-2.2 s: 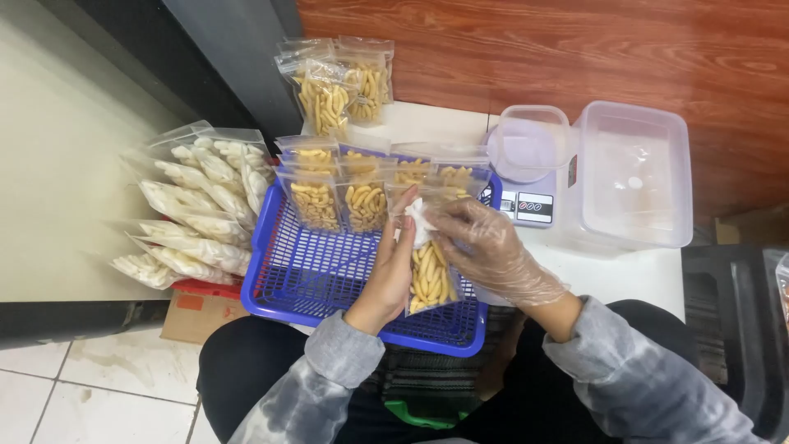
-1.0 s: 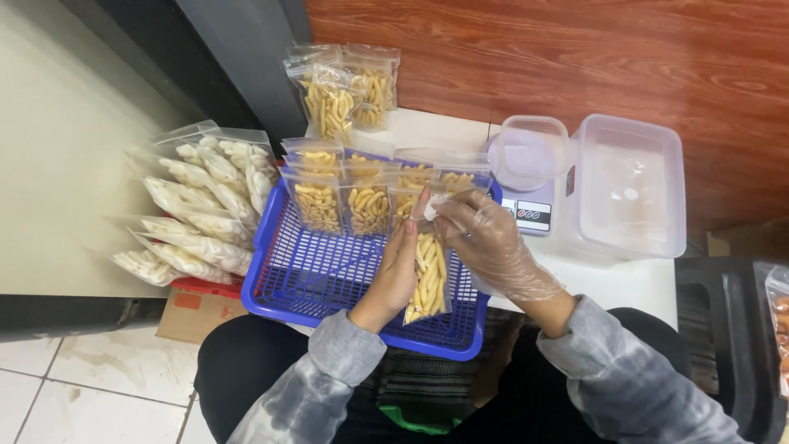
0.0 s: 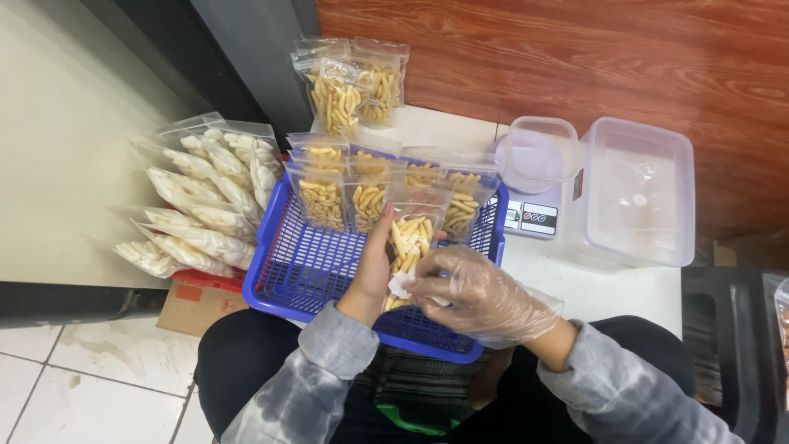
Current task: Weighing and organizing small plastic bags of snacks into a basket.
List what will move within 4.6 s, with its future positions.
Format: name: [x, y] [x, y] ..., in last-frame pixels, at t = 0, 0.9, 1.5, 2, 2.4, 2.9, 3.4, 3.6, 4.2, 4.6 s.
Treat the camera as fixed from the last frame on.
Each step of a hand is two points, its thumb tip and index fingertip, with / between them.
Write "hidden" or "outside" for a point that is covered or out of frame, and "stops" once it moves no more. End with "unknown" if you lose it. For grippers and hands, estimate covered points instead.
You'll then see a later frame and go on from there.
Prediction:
clear zip bag of yellow snack sticks: [411, 247] [434, 243] [428, 281] [428, 261] [409, 240] [405, 240] [399, 234] [394, 233] [395, 219] [402, 221]
crumpled white tissue: [402, 285] [406, 292] [446, 237] [454, 215] [439, 229] [432, 260] [428, 265] [427, 282] [431, 245] [418, 252]
left hand: [390, 203]/[430, 205] [418, 225]/[441, 231] [408, 215]/[455, 232] [433, 226]/[448, 210] [390, 219]/[411, 209] [385, 212]/[410, 205] [384, 201]/[410, 194] [371, 211]/[396, 188] [380, 214]/[394, 181] [365, 215]/[408, 187]
right hand: [422, 288]/[418, 288] [416, 295]/[410, 295] [439, 259]/[449, 250] [477, 220]/[460, 211] [447, 237]/[437, 236] [444, 262]/[434, 273] [437, 269]/[438, 270] [435, 291]/[431, 296] [425, 258]/[428, 246] [418, 265]/[422, 258]

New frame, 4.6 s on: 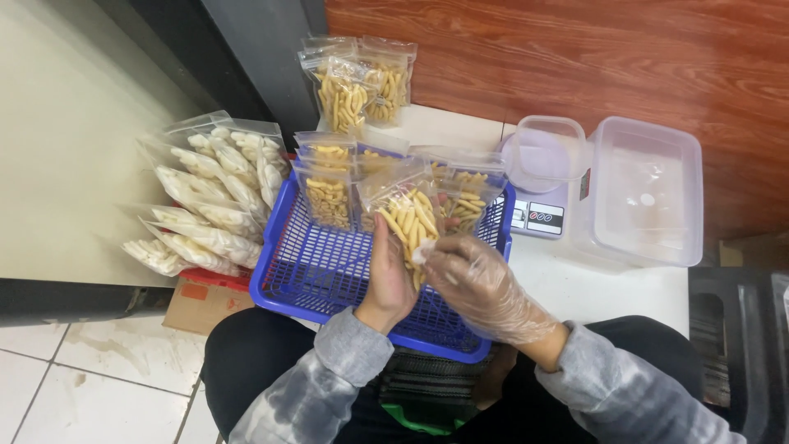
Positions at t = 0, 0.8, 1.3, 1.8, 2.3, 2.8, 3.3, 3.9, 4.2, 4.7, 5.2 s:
clear zip bag of yellow snack sticks: [407, 222] [447, 262] [408, 236] [431, 254] [345, 238] [301, 215] [286, 261] [286, 261] [286, 261] [320, 266] [332, 267]
crumpled white tissue: [423, 253] [446, 225] [519, 180] [489, 227] hidden hidden hidden hidden [341, 90] [358, 168] [372, 231]
left hand: [370, 216]/[413, 188] [438, 243]/[467, 224] [430, 241]/[416, 209] [444, 275]/[446, 243] [228, 165]/[249, 154] [171, 165]/[195, 160] [174, 166]/[196, 162] [205, 163]/[222, 160] [278, 176]/[272, 179] [331, 221]/[325, 226] [324, 206]/[321, 234]
right hand: [422, 265]/[427, 259] [447, 235]/[447, 234] [536, 172]/[525, 171] [486, 217]/[462, 194] [377, 235]/[372, 220] [323, 203]/[325, 192] [319, 185]/[319, 155] [365, 73]/[354, 40] [326, 92]/[327, 95] [348, 226]/[357, 211] [364, 237]/[361, 232]

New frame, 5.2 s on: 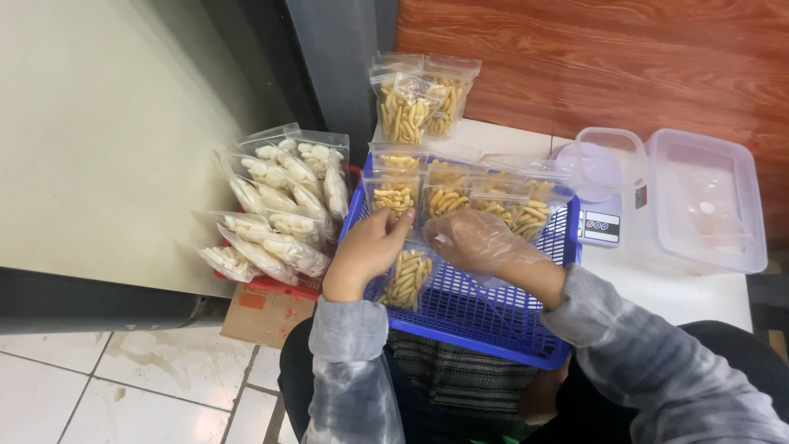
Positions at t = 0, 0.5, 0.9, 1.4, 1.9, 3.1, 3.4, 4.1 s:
clear zip bag of yellow snack sticks: [408, 274] [528, 246] [532, 231] [530, 235] stops
clear zip bag of yellow snack sticks: [406, 112] [406, 112] [406, 112] [406, 112] [406, 112] [439, 98] [517, 74] [651, 142]
crumpled white tissue: [443, 239] [489, 231] [529, 224] [582, 214] [515, 116] [464, 68] [616, 44] [745, 144]
left hand: [413, 213]/[399, 241] [421, 215]/[397, 221] [424, 226]/[400, 231] [432, 227]/[407, 230] [427, 232]/[407, 226] [425, 227]/[405, 208] [428, 231]/[406, 213] [446, 244]/[424, 234]
right hand: [436, 245]/[431, 241] [559, 232]/[556, 223] [573, 223]/[568, 211] [577, 222]/[568, 203] [499, 125]/[489, 109] [458, 82]/[451, 78] [585, 43]/[577, 28] [717, 135]/[717, 124]

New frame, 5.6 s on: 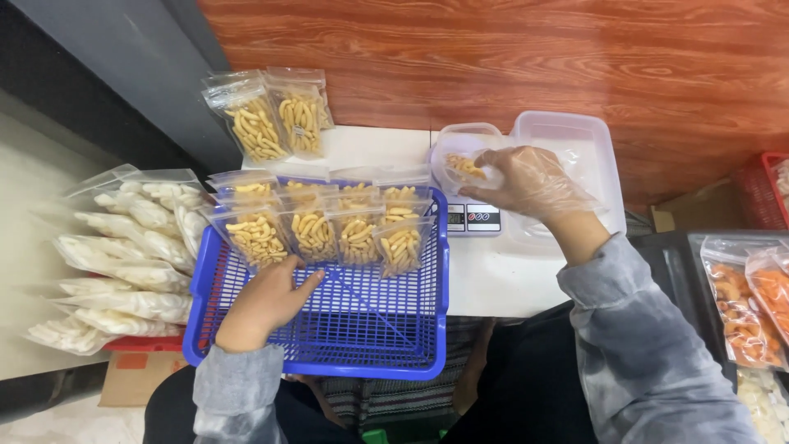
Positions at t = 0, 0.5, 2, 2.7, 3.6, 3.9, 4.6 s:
clear zip bag of yellow snack sticks: [469, 168] [464, 113] [352, 267] [351, 267] [339, 263] [339, 273] [337, 249]
crumpled white tissue: hidden [533, 166] [347, 235] [368, 225] [336, 251] [350, 237] [363, 240]
left hand: [318, 273]/[301, 271] [325, 250]/[319, 237] [370, 280]/[357, 231] [367, 283]/[360, 224] [365, 276]/[349, 221] [359, 275]/[347, 224] [315, 244]/[330, 219]
right hand: [471, 190]/[482, 168] [506, 137]/[506, 141] [362, 248]/[352, 237] [373, 238]/[370, 225] [355, 258]/[345, 253] [367, 240]/[354, 234] [370, 246]/[362, 239]

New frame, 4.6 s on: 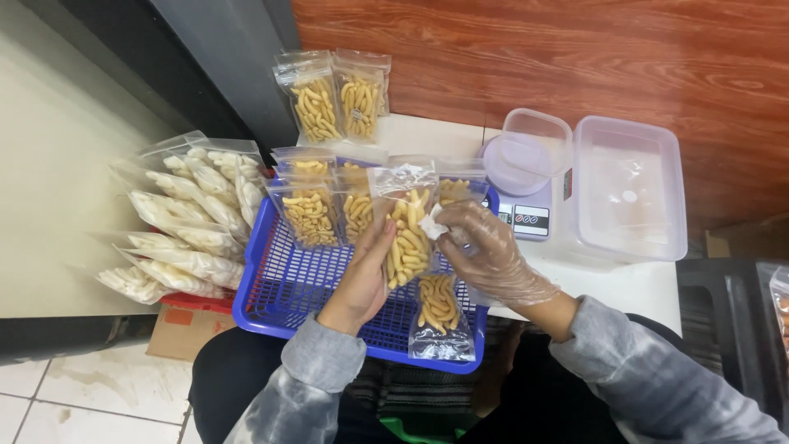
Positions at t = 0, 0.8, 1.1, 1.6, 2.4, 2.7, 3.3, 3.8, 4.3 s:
clear zip bag of yellow snack sticks: [406, 231] [413, 230] [417, 231] [416, 253] [397, 232] [386, 228] [374, 228] [403, 244] [426, 272]
crumpled white tissue: [433, 224] [400, 276] [398, 271] [418, 221] [417, 245] [406, 252] [448, 230] [409, 259] [424, 230]
left hand: [385, 223]/[398, 201] [374, 212]/[418, 199] [367, 211]/[413, 201] [419, 229]/[416, 203] [380, 214]/[394, 191] [357, 212]/[390, 192] [358, 216]/[361, 186] [387, 214]/[419, 209] [416, 236]/[435, 201]
right hand: [438, 231]/[434, 223] [428, 263]/[401, 265] [425, 266]/[400, 267] [438, 233]/[428, 216] [433, 263]/[410, 246] [424, 269]/[406, 251] [453, 238]/[455, 228] [436, 266]/[430, 255] [444, 232]/[438, 230]

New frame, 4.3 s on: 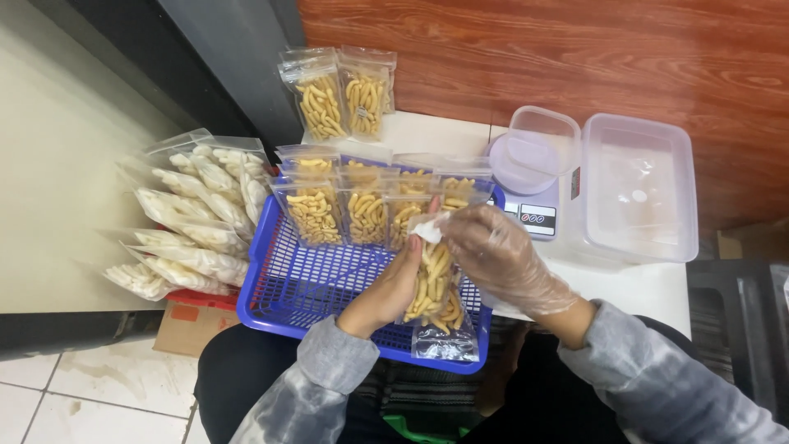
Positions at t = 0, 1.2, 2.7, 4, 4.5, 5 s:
clear zip bag of yellow snack sticks: [446, 319] [446, 319] [446, 319] [446, 319] [428, 305] [435, 303]
clear zip bag of yellow snack sticks: [429, 271] [401, 241] [306, 248] [310, 236] [303, 237] [303, 237]
crumpled white tissue: [428, 228] [403, 298] [468, 241] [448, 320] [441, 354] [451, 339]
left hand: [419, 234]/[438, 198] [346, 208]/[399, 183] [314, 243]/[318, 237] [301, 236]/[299, 200] [373, 266]/[385, 233] [419, 319]/[448, 271]
right hand: [448, 231]/[441, 229] [426, 290]/[411, 294] [466, 233]/[462, 223] [434, 360]/[443, 325] [457, 369]/[408, 340] [471, 351]/[421, 327]

